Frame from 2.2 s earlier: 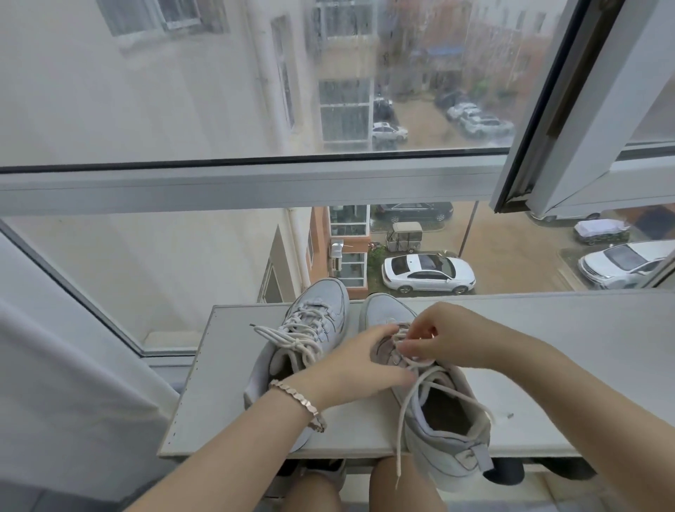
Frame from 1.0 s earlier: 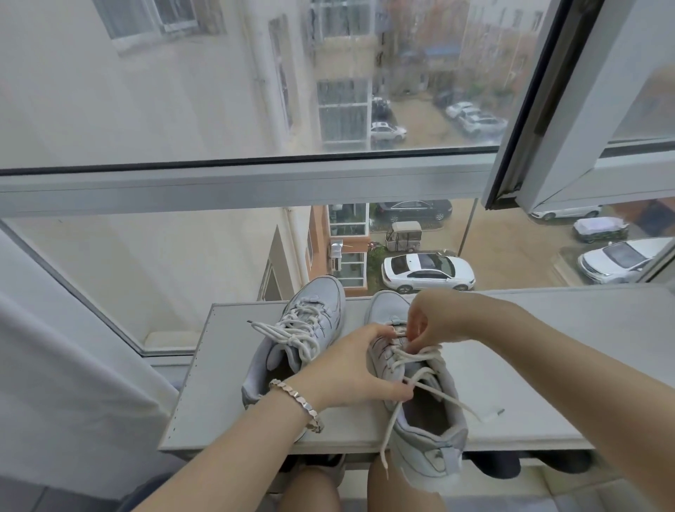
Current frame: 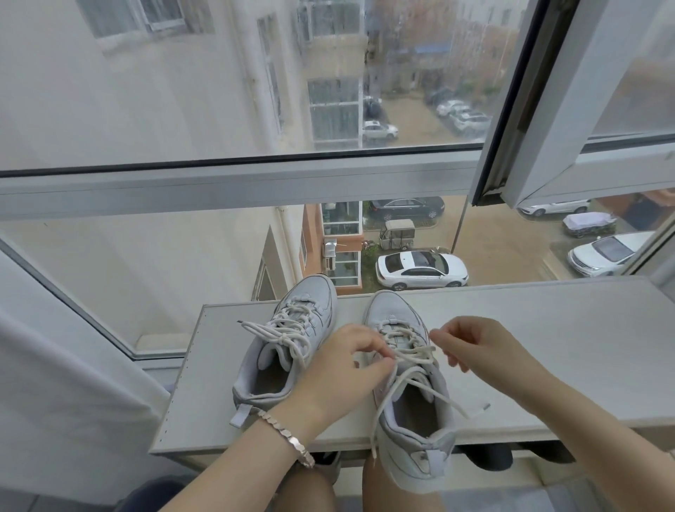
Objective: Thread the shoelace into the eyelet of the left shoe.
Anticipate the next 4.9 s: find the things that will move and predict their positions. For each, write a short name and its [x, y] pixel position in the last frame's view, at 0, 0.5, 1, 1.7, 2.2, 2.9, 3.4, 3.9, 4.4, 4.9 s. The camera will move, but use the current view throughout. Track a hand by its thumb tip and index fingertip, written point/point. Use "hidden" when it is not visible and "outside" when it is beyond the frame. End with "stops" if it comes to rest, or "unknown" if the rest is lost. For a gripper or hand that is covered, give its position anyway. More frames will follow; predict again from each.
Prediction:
white sneaker: [409, 389] [409, 389] [422, 394] [403, 388] [397, 396] [405, 394] [403, 392] [403, 390] [396, 392] [411, 390]
left hand: [392, 358]/[400, 357] [410, 350]/[407, 356] [417, 343]/[405, 358] [386, 330]/[385, 353] [396, 348]/[382, 362] [403, 345]/[389, 359] [401, 346]/[399, 354] [404, 352]/[404, 359] [384, 341]/[391, 353] [418, 379]/[413, 347]
right hand: [425, 330]/[436, 346] [418, 354]/[427, 369] [427, 343]/[436, 336] [419, 326]/[444, 349] [404, 333]/[431, 365] [410, 339]/[437, 369] [431, 326]/[429, 376] [408, 357]/[404, 364] [417, 354]/[404, 350] [410, 378]/[417, 340]

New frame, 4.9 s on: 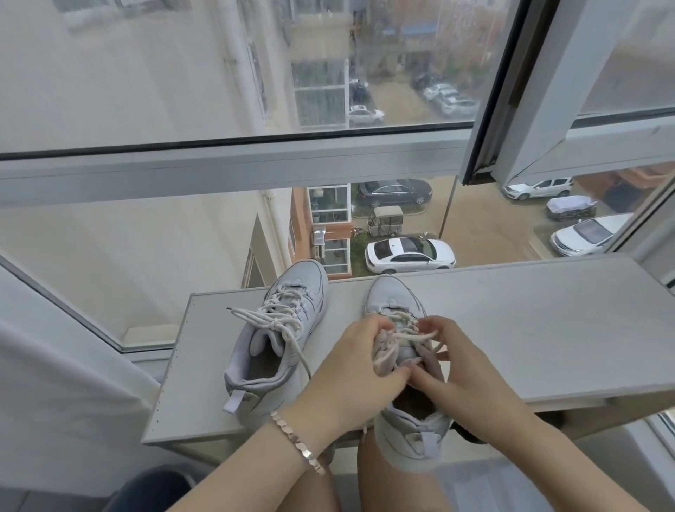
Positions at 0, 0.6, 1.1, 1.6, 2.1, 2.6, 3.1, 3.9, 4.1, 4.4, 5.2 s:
white sneaker: [404, 369] [403, 365] [402, 365] [401, 366] [404, 363] [405, 347] stops
white shoelace: [403, 336] [400, 338] [403, 334] [404, 330] [398, 335] [412, 320] [410, 335] [402, 324] [414, 326] [408, 328] [401, 321]
left hand: [411, 358]/[406, 328] [378, 345]/[385, 316] [398, 336]/[397, 307] [399, 338]/[399, 312] [388, 324]/[386, 305] [402, 346]/[396, 289] [402, 336]/[394, 291] [394, 325]/[393, 296] [396, 328]/[394, 297] [401, 330]/[393, 297] [388, 323]/[399, 297]
right hand: [403, 358]/[409, 320] [419, 352]/[412, 334] [429, 333]/[425, 337] [398, 351]/[405, 356] [415, 349]/[405, 352] [451, 308]/[433, 342] [445, 361]/[394, 338] [417, 330]/[427, 356] [497, 308]/[521, 345] [443, 311]/[448, 333] [409, 321]/[405, 312]

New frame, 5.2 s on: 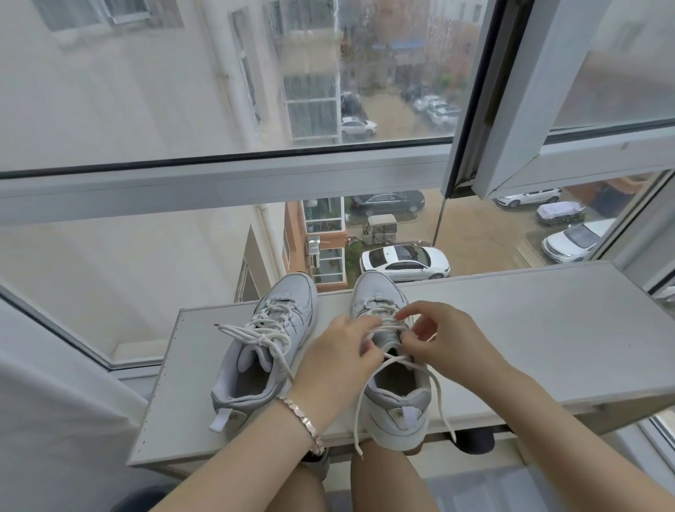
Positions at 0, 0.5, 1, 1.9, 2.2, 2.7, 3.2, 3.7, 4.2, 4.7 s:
white shoelace: [388, 333] [380, 332] [387, 331] [386, 335] [388, 348] [400, 342] [381, 289] [398, 315] [396, 305] [378, 309]
left hand: [375, 335]/[387, 309] [377, 337]/[381, 312] [379, 328]/[382, 317] [380, 331]/[372, 327] [394, 363]/[388, 360] [386, 309]/[402, 338] [378, 209]/[404, 185] [413, 265]/[422, 274] [390, 272]/[394, 289] [321, 262]/[322, 284]
right hand: [396, 333]/[392, 324] [379, 323]/[376, 324] [393, 317]/[394, 317] [394, 335]/[405, 340] [393, 364]/[400, 365] [429, 286]/[426, 340] [399, 254]/[375, 248] [400, 246]/[395, 272] [410, 310]/[384, 275] [449, 262]/[457, 283]

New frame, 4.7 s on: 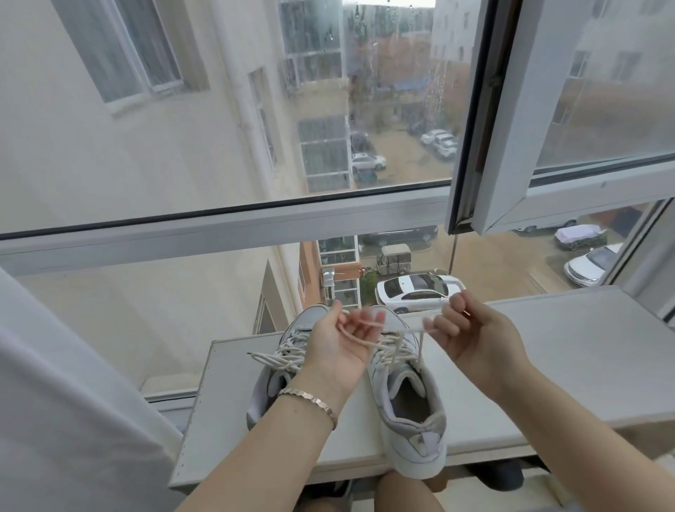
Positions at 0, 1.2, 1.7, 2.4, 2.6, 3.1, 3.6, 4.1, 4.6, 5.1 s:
white shoelace: [392, 336] [396, 346] [395, 350] [394, 340] [392, 340] [406, 354] [397, 346] [404, 349] [398, 347] [399, 351]
left hand: [341, 295]/[343, 314] [417, 330]/[418, 337] [389, 353]/[371, 361] [401, 283]/[400, 299] [397, 299]/[397, 300] [401, 341]/[403, 324] [400, 350]/[376, 360] [417, 359]/[415, 354] [403, 358]/[406, 356] [397, 353]/[403, 350]
right hand: [454, 292]/[461, 310] [406, 346]/[403, 342] [418, 316]/[407, 326] [385, 330]/[382, 352] [384, 331]/[378, 350] [393, 327]/[388, 353] [392, 331]/[392, 344] [396, 334]/[396, 345] [402, 353]/[387, 345] [404, 364]/[397, 367]

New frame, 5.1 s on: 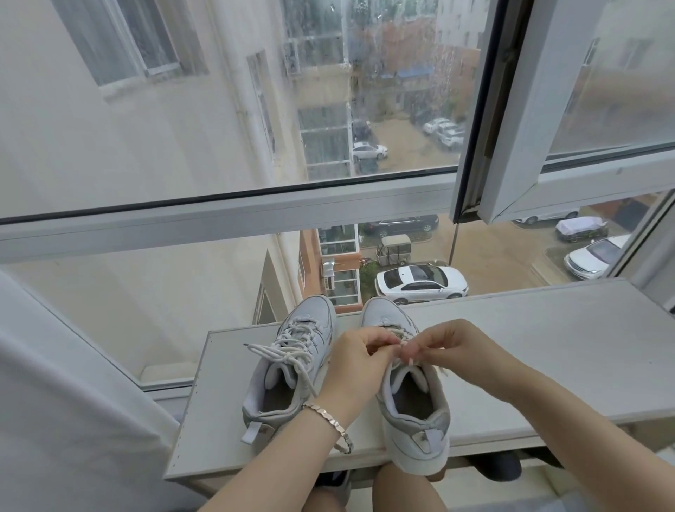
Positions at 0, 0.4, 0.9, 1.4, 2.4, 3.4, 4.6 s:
white sneaker: [409, 389] [409, 389] [409, 389] [409, 389] [429, 397] [412, 386] [414, 340]
white sneaker: [288, 364] [288, 364] [288, 364] [288, 364] [288, 364] [288, 364] [332, 382]
white shoelace: [401, 343] [403, 348] [412, 355] [415, 356] [411, 357] [405, 356] outside
left hand: [398, 344]/[405, 342] [400, 346]/[409, 341] [378, 343]/[383, 347] [381, 346]/[385, 349] [431, 382]/[414, 358] [378, 352]/[382, 354] [351, 378]/[353, 361]
right hand: [405, 356]/[398, 359] [410, 349]/[403, 347] [450, 337]/[443, 356] [444, 338]/[459, 356] [420, 352]/[396, 349] [434, 351]/[447, 370] [372, 378]/[406, 384]

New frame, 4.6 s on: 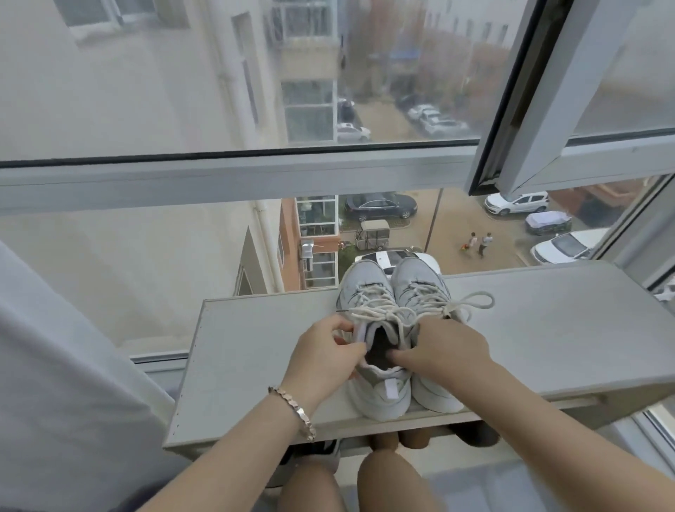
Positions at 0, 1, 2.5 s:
white sneaker: [424, 311] outside [586, 377]
white sneaker: [374, 338] outside [541, 407]
left hand: [363, 346]/[364, 330] [526, 468]/[516, 482] [577, 447]/[557, 412]
right hand: [382, 347]/[417, 353] outside [560, 395]/[568, 381]

